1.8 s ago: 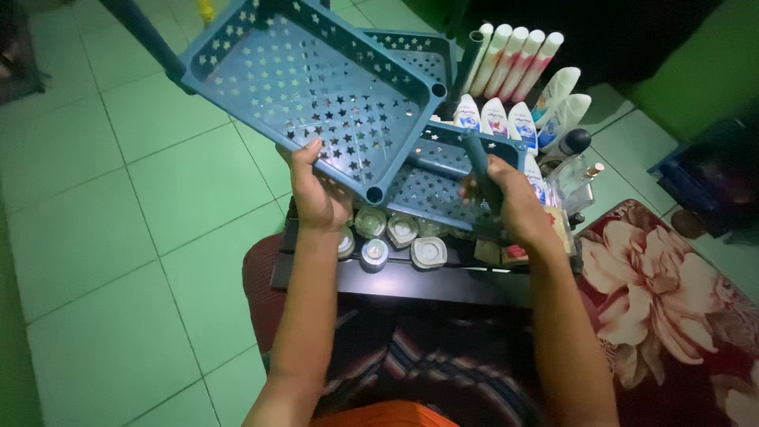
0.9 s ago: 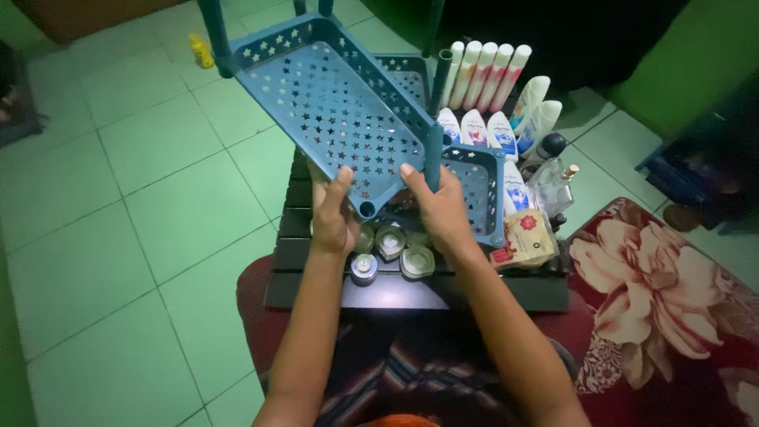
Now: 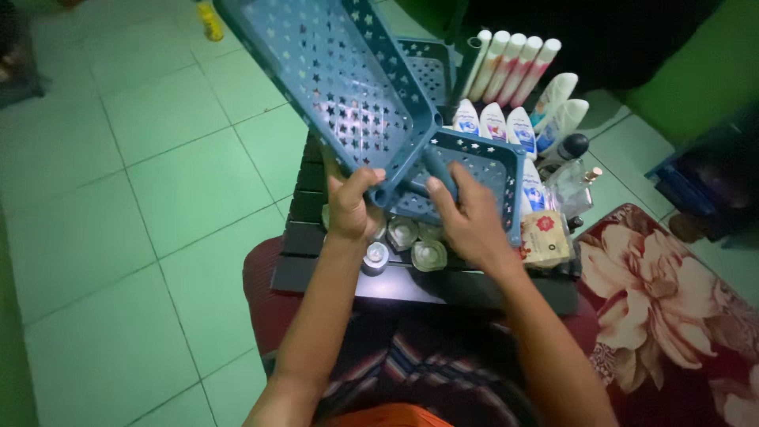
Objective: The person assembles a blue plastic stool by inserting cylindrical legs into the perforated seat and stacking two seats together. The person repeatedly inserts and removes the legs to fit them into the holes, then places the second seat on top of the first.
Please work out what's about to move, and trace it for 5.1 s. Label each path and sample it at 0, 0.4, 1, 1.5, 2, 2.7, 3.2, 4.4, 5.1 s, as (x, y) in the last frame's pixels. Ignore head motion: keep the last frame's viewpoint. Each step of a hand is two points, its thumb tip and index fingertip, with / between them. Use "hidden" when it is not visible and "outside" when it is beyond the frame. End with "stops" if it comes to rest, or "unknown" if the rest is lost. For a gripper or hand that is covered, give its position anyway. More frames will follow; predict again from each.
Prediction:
blue perforated plastic seat tray: (338, 83) (326, 80) (353, 94) (350, 90) (342, 68) (369, 82) (360, 91) (373, 85) (388, 118)
blue cylindrical plastic leg: (441, 176) (403, 195) (397, 202) (391, 195) (400, 181) (405, 204) (407, 201) (417, 189) (334, 136)
left hand: (376, 176)/(350, 119) (359, 151)/(337, 108) (370, 162)/(352, 116) (370, 156)/(346, 109) (372, 142)/(331, 88) (390, 162)/(345, 92) (386, 153)/(334, 78) (382, 133)/(334, 60) (322, 126)/(377, 122)
right hand: (433, 184)/(438, 184) (412, 213)/(408, 187) (407, 226)/(400, 192) (407, 218)/(396, 184) (420, 186)/(410, 159) (405, 219)/(439, 207) (403, 224)/(425, 185) (413, 205)/(433, 159) (471, 157)/(443, 160)

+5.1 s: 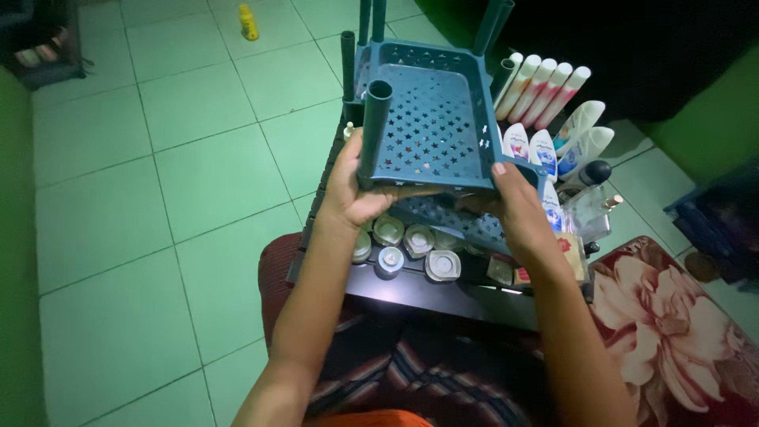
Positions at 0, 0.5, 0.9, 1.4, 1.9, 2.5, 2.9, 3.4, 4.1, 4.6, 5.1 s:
blue perforated plastic seat tray: (427, 121) (432, 117) (432, 102) (395, 100) (378, 102) (376, 105) (394, 106) (409, 116) (408, 117) (409, 113) (398, 120)
blue cylindrical plastic leg: (374, 133) (383, 131) (361, 108) (306, 97) (269, 90) (280, 79) (349, 65) (410, 79) (434, 84) (466, 80) (425, 84)
blue cylindrical plastic leg: hidden hidden hidden (456, 193) (450, 185) (468, 189) (442, 208) (436, 211) (429, 208) (434, 207) (418, 208)
left hand: (364, 122)/(416, 124) (351, 120)/(413, 122) (402, 162)/(417, 153) (394, 172)/(403, 142) (354, 157)/(376, 121) (351, 158)/(374, 120) (381, 162)/(388, 125) (402, 169)/(408, 137) (406, 173)/(394, 139) (414, 168)/(406, 134) (401, 175)/(389, 133)
right hand: (503, 167)/(473, 167) (508, 162)/(480, 152) (498, 162)/(484, 149) (476, 178)/(469, 174) (463, 197)/(468, 190) (480, 187)/(464, 204) (454, 223)/(451, 205) (446, 234)/(446, 207) (431, 229)/(442, 202) (435, 224)/(436, 203) (448, 217)/(447, 196)

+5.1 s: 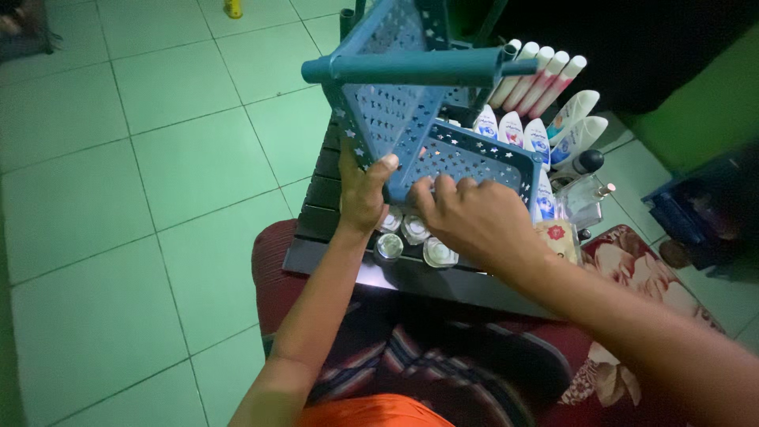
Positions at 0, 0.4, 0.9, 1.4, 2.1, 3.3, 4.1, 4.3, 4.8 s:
blue perforated plastic seat tray: (389, 104) (401, 102) (411, 102) (419, 102) (447, 119) (446, 148) (455, 138) (462, 134) (465, 135)
blue cylindrical plastic leg: (417, 66) (430, 67) (451, 74) (318, 23) (318, 22) (359, 28) (317, 32) (324, 28) (334, 42)
blue cylindrical plastic leg: (410, 197) (410, 197) (419, 200) (395, 164) (325, 150) (342, 110) (354, 148) (373, 151) (474, 167)
left hand: (393, 163)/(380, 118) (396, 158)/(384, 115) (405, 161)/(390, 117) (352, 132)/(392, 105) (329, 118)/(376, 106) (335, 125)/(388, 121) (344, 142)/(368, 146) (357, 141)/(382, 144) (328, 127)/(371, 129)
right hand: (441, 206)/(440, 185) (436, 207)/(439, 192) (417, 220)/(436, 196) (568, 131)/(549, 166) (563, 173)/(551, 145) (603, 182)/(540, 168) (633, 170)/(580, 143) (582, 170)/(517, 157) (562, 139)/(511, 127)

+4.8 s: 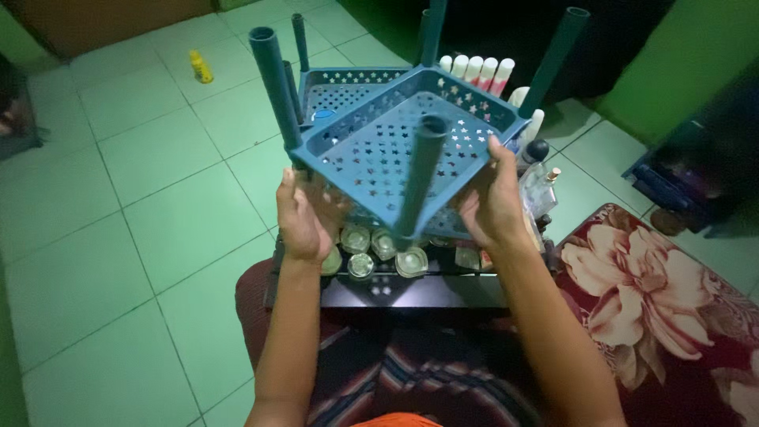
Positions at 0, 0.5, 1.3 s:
blue perforated plastic seat tray: (409, 148) (433, 150) (434, 157)
blue cylindrical plastic leg: (275, 89) (336, 112) (341, 132)
blue cylindrical plastic leg: (421, 176) (539, 164) (563, 164)
left hand: (283, 162)/(327, 158) (302, 166)/(337, 135) (353, 209)/(359, 170)
right hand: (495, 137)/(452, 134) (520, 118)/(482, 115) (519, 123)/(482, 127)

